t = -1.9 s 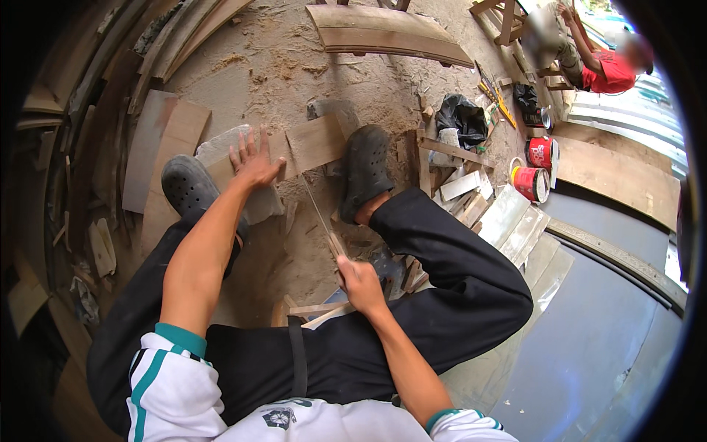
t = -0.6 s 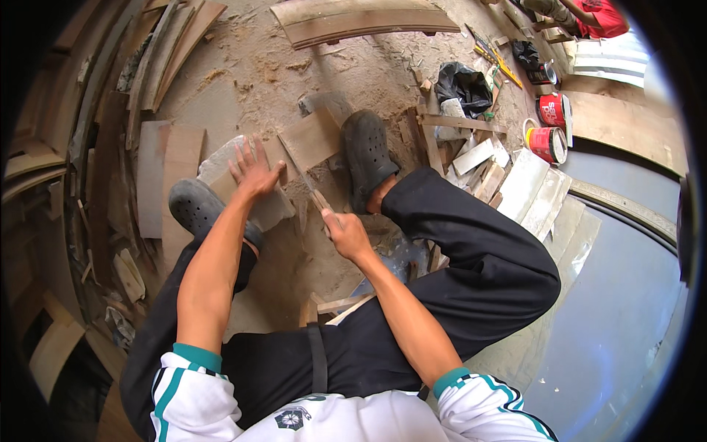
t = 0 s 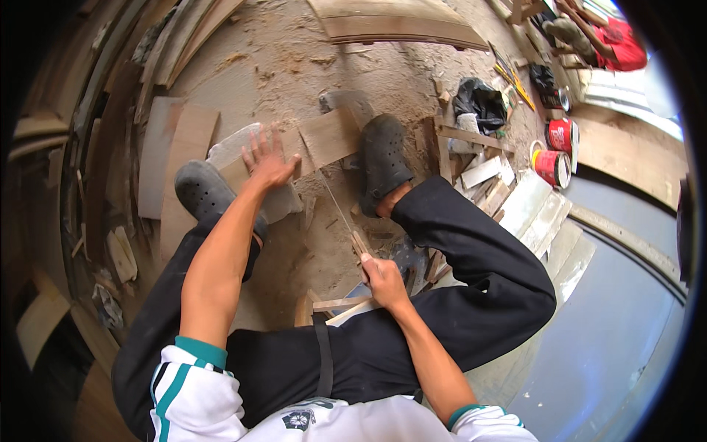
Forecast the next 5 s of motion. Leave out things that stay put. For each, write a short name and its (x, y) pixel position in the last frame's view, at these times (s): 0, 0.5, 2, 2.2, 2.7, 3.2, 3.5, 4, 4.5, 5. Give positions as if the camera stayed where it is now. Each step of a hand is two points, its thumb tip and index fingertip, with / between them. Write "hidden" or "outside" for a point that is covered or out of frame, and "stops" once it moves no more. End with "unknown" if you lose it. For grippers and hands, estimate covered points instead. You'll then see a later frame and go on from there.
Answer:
hand saw with wooden handle: (345, 221) (340, 193) (343, 221) (331, 174) (340, 213) (345, 205) (341, 205) (339, 177) (404, 223) (397, 214)
left hand: (300, 158)/(273, 125) (309, 156)/(284, 124) (303, 160)/(277, 127) (313, 157)/(288, 124) (302, 159)/(275, 128) unknown
right hand: (361, 248)/(365, 273) (357, 226)/(360, 251) (359, 249)/(365, 273) (351, 214)/(356, 239) (360, 246)/(361, 269) (360, 236)/(364, 260) (357, 237)/(360, 259) (366, 200)/(363, 233) (433, 280)/(419, 301) (390, 286)/(394, 275)

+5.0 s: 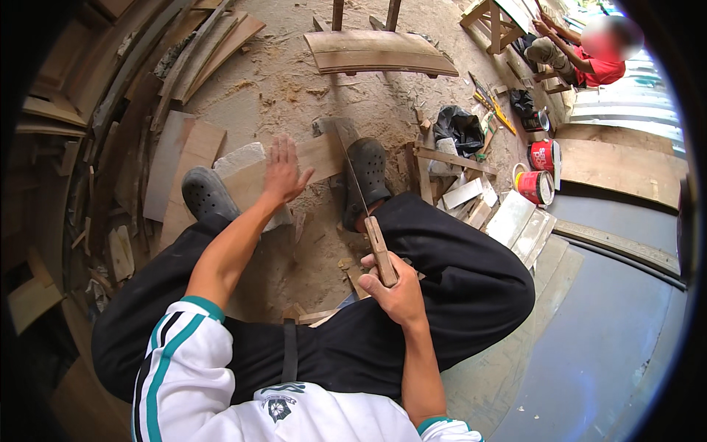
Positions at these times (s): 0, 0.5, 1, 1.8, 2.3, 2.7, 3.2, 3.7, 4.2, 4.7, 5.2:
hand saw with wooden handle: (366, 210) (346, 217) (334, 213) (316, 189) (328, 221) (334, 231) (330, 221) (321, 207) (324, 221) (327, 229) (317, 198)
left hand: (312, 176)/(302, 147) (294, 191)/(283, 155) (296, 203)/(277, 153) (294, 202)/(281, 152) (290, 203)/(279, 153) unknown
right hand: (360, 272)/(366, 267) (364, 260)/(373, 258) (349, 255)/(358, 256) (327, 226)/(342, 240) (340, 264)/(352, 276) (344, 274)/(354, 285) (341, 266)/(352, 278) (331, 248)/(341, 257) (335, 264)/(342, 271) (339, 267)/(342, 282) (327, 233)/(326, 246)

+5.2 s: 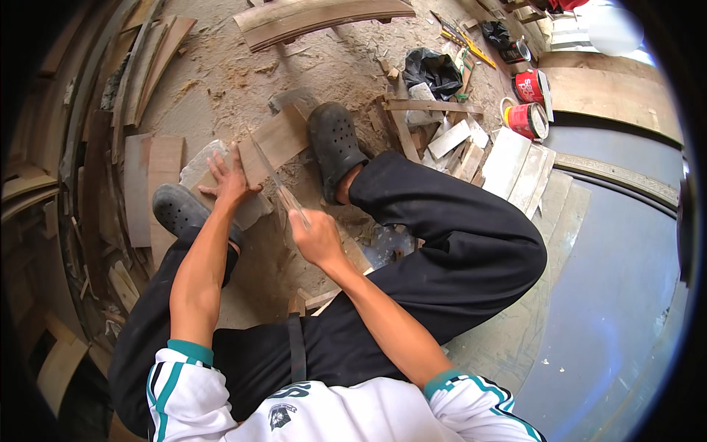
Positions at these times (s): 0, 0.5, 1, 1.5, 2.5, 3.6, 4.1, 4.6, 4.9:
hand saw with wooden handle: (279, 186) (291, 209) (299, 218) (286, 181) (304, 224) (297, 214) (296, 209) (283, 173) (297, 201)
right hand: (298, 220)/(303, 232) (314, 246)/(317, 259) (324, 262)/(329, 275) (305, 216)/(312, 230) (326, 256)/(333, 267) (322, 253)/(331, 265) (323, 249)/(331, 259) (301, 210)/(307, 222) (321, 237)/(330, 247)

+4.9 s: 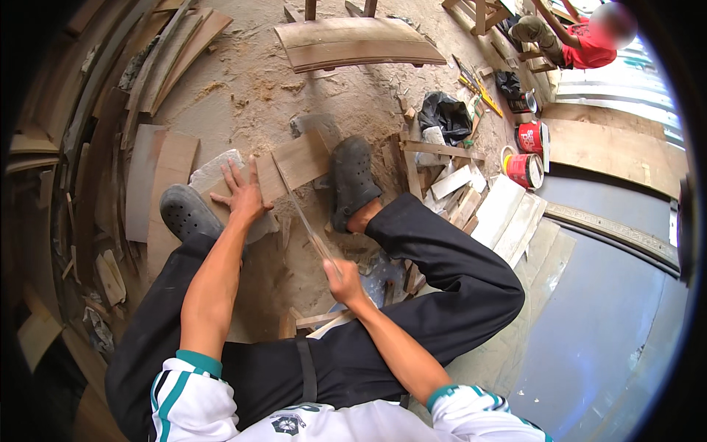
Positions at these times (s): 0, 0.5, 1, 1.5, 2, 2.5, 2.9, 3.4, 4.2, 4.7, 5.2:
hand saw with wooden handle: (306, 224) (294, 188) (352, 228) (341, 225) (327, 227) (304, 223) (303, 232) (297, 217) (302, 232) (297, 195) (296, 202)
left hand: (271, 207)/(251, 158) (276, 206)/(256, 156) (284, 192)/(247, 153) (279, 213)/(288, 184) (257, 196)/(251, 155) (265, 196)/(254, 157) (271, 197)/(254, 156) (275, 195)/(256, 156) unknown
right hand: (326, 262)/(331, 273) (309, 216)/(314, 230) (376, 276)/(372, 295) (357, 271)/(357, 284) (337, 276)/(343, 275) (319, 264)/(326, 269) (320, 271)/(333, 280) (312, 253)/(319, 263) (317, 274)/(321, 278) (309, 227)/(317, 239) (306, 236)/(313, 247)

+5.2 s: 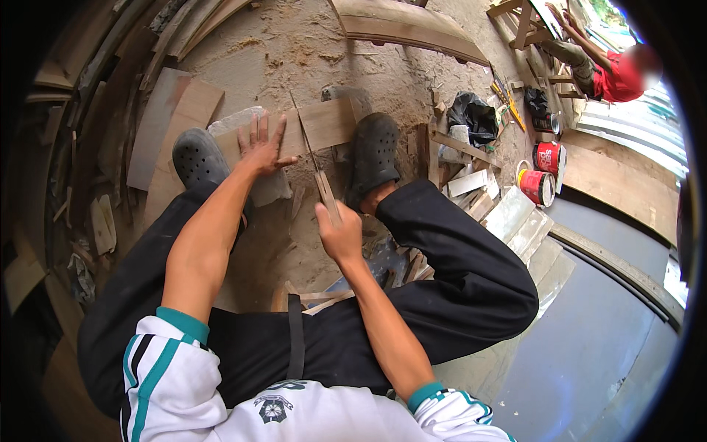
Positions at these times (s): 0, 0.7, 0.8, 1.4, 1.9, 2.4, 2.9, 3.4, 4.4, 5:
hand saw with wooden handle: (316, 169) (325, 207) (323, 200) (317, 175) (318, 182) (321, 214) (325, 201) (316, 170) (317, 208) (318, 186)
right hand: (321, 205)/(326, 219) (329, 254)/(335, 262) (333, 251)/(332, 259) (332, 209)/(332, 228) (338, 219)/(332, 242) (337, 251)/(336, 273) (345, 243)/(343, 267) (329, 205)/(329, 226) (331, 248)/(328, 261) (329, 220)/(328, 234)

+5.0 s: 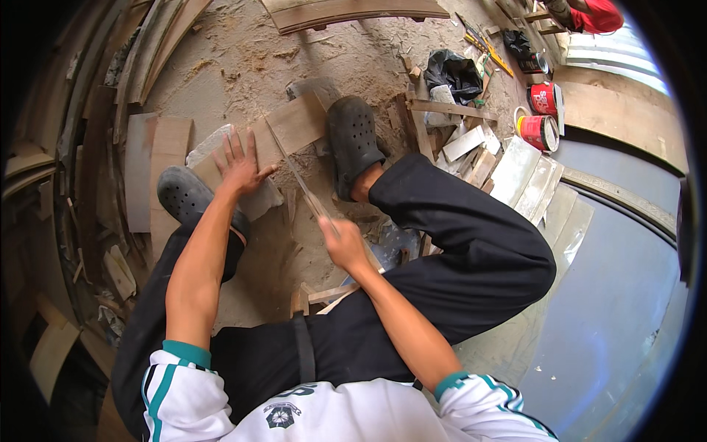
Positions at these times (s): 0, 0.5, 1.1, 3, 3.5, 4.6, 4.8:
hand saw with wooden handle: (304, 188) (301, 185) (312, 214) (303, 181) (318, 214) (295, 172) (315, 203)
right hand: (321, 219)/(326, 232) (319, 213)/(324, 230) (330, 248)/(336, 264) (325, 212)/(333, 233) (343, 249)/(350, 270) (322, 209)/(330, 232) (336, 231)/(344, 253)

